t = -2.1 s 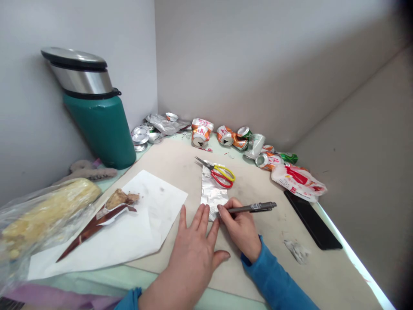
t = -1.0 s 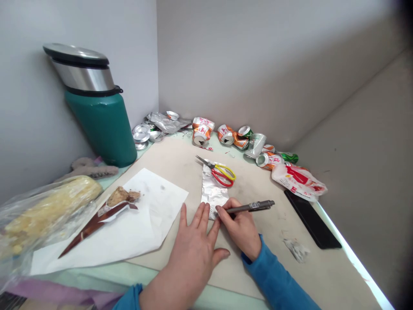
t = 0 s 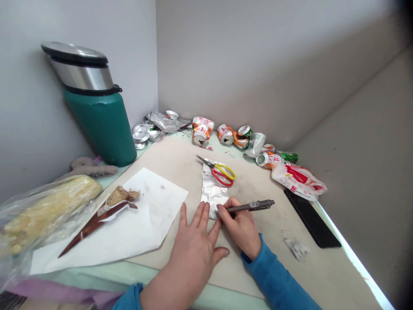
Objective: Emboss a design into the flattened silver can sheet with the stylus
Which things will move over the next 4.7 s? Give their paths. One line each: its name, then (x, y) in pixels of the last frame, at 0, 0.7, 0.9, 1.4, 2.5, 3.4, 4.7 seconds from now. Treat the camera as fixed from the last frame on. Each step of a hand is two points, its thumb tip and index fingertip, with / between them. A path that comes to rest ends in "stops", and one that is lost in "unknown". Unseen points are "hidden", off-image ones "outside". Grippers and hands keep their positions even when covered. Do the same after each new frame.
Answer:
grey stylus pen: (247, 207) (246, 207) (247, 207) (249, 200) (244, 198) (244, 199) (245, 201)
right hand: (219, 205)/(223, 215) (218, 207)/(223, 216) (220, 205)/(224, 215) (220, 198)/(223, 205) (218, 198)/(222, 206) (218, 200)/(222, 209) (219, 200)/(223, 209)

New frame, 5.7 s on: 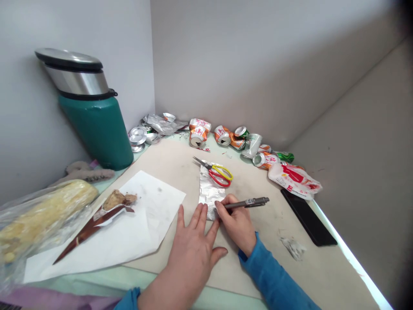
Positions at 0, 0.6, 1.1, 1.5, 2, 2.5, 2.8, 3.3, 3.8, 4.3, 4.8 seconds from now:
grey stylus pen: (243, 203) (243, 203) (243, 205) (246, 205) (243, 205) (244, 205) (244, 204) (251, 205) (245, 205) stops

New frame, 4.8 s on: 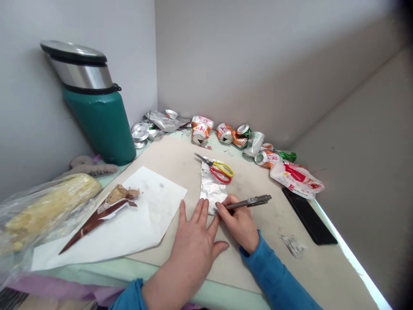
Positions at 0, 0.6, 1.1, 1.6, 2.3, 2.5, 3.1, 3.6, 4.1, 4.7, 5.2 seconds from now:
grey stylus pen: (245, 202) (257, 201) (244, 198) stops
right hand: (218, 204)/(222, 212) (225, 194)/(228, 202) (219, 196)/(222, 204) stops

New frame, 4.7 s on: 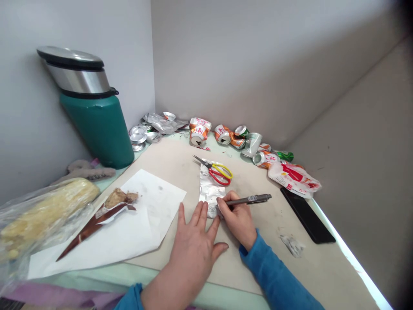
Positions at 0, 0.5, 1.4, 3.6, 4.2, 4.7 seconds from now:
grey stylus pen: (245, 200) (243, 200) (249, 204) (255, 210) stops
right hand: (219, 199)/(223, 208) (217, 199)/(221, 208) (222, 197)/(223, 202) (224, 197)/(223, 199) stops

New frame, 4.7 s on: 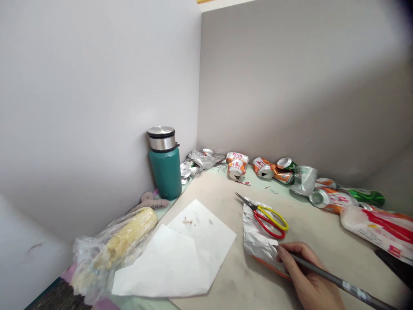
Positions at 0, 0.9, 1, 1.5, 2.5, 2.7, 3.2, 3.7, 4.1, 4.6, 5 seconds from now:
grey stylus pen: (334, 279) (329, 281) (334, 282) outside outside outside outside outside outside outside outside
ice cream cone: hidden (205, 247) (205, 246) (212, 250) (206, 253) (201, 249) (208, 247) (204, 245) (184, 235) (174, 231) (175, 233)
torn paper cone wrapper piece: hidden hidden hidden (223, 265) (233, 264) (233, 260) (239, 267) (241, 271) (268, 246) (274, 250) (246, 270)
flattened silver can sheet: (262, 237) (266, 231) (270, 226) stops
right hand: (281, 249)/(281, 252) (296, 250)/(291, 240) (306, 253)/(298, 239) (248, 269)/(231, 285) (243, 268)/(238, 286) (248, 264)/(244, 280) (251, 273)/(251, 295) (253, 277)/(254, 294) (284, 253)/(286, 262) (289, 257)/(288, 267) (258, 276)/(256, 288)

